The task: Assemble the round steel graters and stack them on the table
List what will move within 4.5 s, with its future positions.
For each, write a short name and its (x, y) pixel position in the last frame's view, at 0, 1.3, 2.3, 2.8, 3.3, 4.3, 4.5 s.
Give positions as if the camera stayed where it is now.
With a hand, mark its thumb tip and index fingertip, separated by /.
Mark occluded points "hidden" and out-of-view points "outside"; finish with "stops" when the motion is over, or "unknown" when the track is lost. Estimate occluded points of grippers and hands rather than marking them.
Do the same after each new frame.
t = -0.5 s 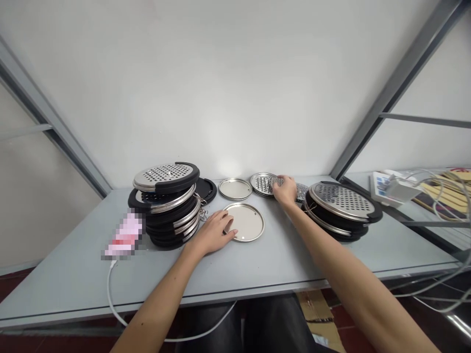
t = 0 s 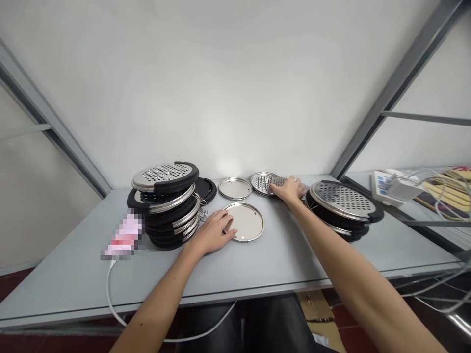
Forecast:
flat spiked steel grater disc: (284, 183) (251, 205) (248, 223) (246, 226) (243, 227) (244, 221) (243, 221)
left hand: (236, 231)/(236, 223) (233, 228)/(233, 208) (229, 222)/(234, 212) (229, 224)/(237, 217) (231, 225)/(235, 220) (234, 222)/(234, 227) (239, 230)/(236, 212)
right hand: (271, 185)/(291, 178) (250, 220)/(253, 187) (253, 242)/(242, 202) (251, 246)/(238, 207) (248, 247)/(236, 208) (252, 212)/(247, 208) (249, 216)/(246, 207)

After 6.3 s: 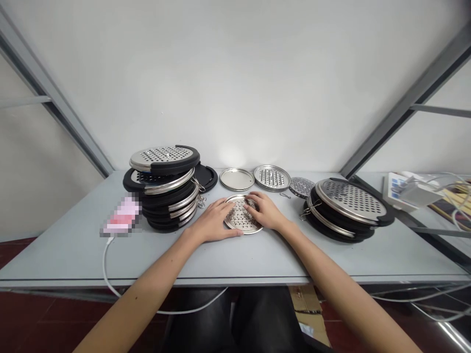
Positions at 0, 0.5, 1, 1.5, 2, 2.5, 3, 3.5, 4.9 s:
right hand: (245, 206)/(244, 198) (244, 207)/(243, 198) (243, 207)/(242, 199) (243, 207)/(242, 199) (244, 205)/(243, 199) (248, 200)/(246, 197) (246, 203)/(244, 198) (244, 206)/(242, 199) (272, 191)/(267, 186)

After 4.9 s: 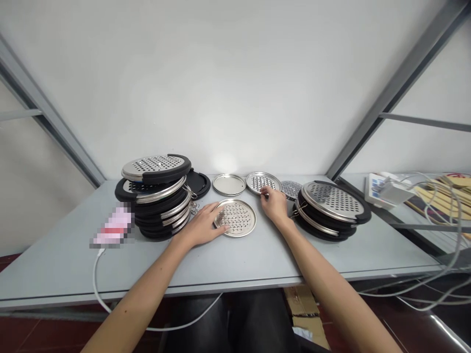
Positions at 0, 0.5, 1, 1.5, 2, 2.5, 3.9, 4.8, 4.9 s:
plain round steel tray: (236, 219) (236, 219) (236, 219) (236, 219) (236, 219) (236, 219) (238, 232) stops
perforated round steel lid: (263, 182) (263, 180) (264, 182) (265, 181) (255, 174) (240, 191) (238, 211) stops
right hand: (263, 195)/(259, 191) (269, 189)/(262, 186) (269, 190)/(263, 188) (267, 190)/(263, 189) (264, 186)/(264, 184) (263, 187)/(256, 185) (248, 202)/(253, 208) stops

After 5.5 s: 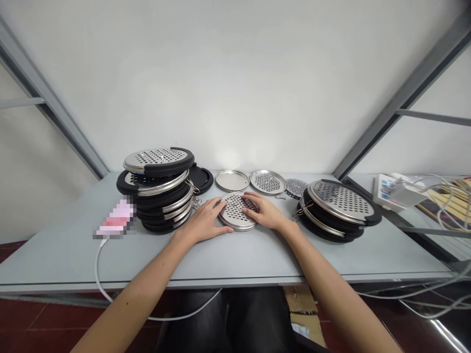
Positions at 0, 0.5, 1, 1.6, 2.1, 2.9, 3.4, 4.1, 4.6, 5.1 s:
perforated round steel lid: (238, 210) (239, 211) (239, 210) (238, 210) (238, 194) (238, 191) (238, 197) (237, 194) (240, 200) (240, 200)
right hand: (243, 210)/(240, 197) (243, 211)/(240, 198) (242, 213)/(240, 199) (243, 207)/(240, 199) (250, 202)/(246, 192) (247, 203)/(248, 194) (251, 202)/(248, 197) (250, 203)/(246, 198) (249, 207)/(247, 196) (247, 211)/(244, 198)

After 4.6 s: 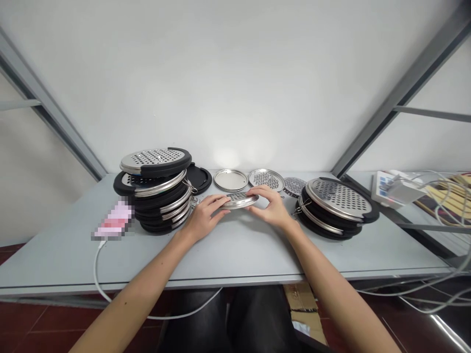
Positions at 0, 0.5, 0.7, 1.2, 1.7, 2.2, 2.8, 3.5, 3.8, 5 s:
perforated round steel lid: (238, 199) (238, 199) (237, 200) (234, 205) (235, 205) (239, 215) (238, 209) stops
left hand: (227, 211)/(232, 199) (226, 209)/(230, 196) (228, 211)/(228, 194) (231, 221)/(227, 193) (232, 226)/(229, 199) (233, 240)/(234, 205) (230, 220)/(226, 198) (232, 222)/(225, 194) (228, 215)/(225, 197) (234, 232)/(228, 200)
right hand: (247, 206)/(245, 195) (245, 210)/(243, 198) (245, 211)/(243, 199) (246, 220)/(236, 208) (240, 224)/(233, 207) (242, 205)/(239, 198) (242, 203)/(240, 194) (243, 202)/(241, 194) (245, 199)/(242, 198) (246, 197)/(243, 198)

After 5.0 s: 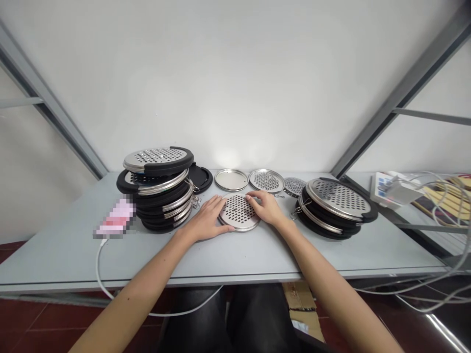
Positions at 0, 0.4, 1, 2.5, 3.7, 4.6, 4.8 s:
perforated round steel lid: (239, 211) (239, 212) (240, 208) (241, 225) (237, 227) (240, 225) (241, 224)
left hand: (235, 231)/(229, 199) (235, 234)/(228, 200) (233, 221)/(229, 198) (227, 222)/(230, 219) (227, 223)/(232, 222) (227, 224)/(231, 219) (227, 224)/(231, 219)

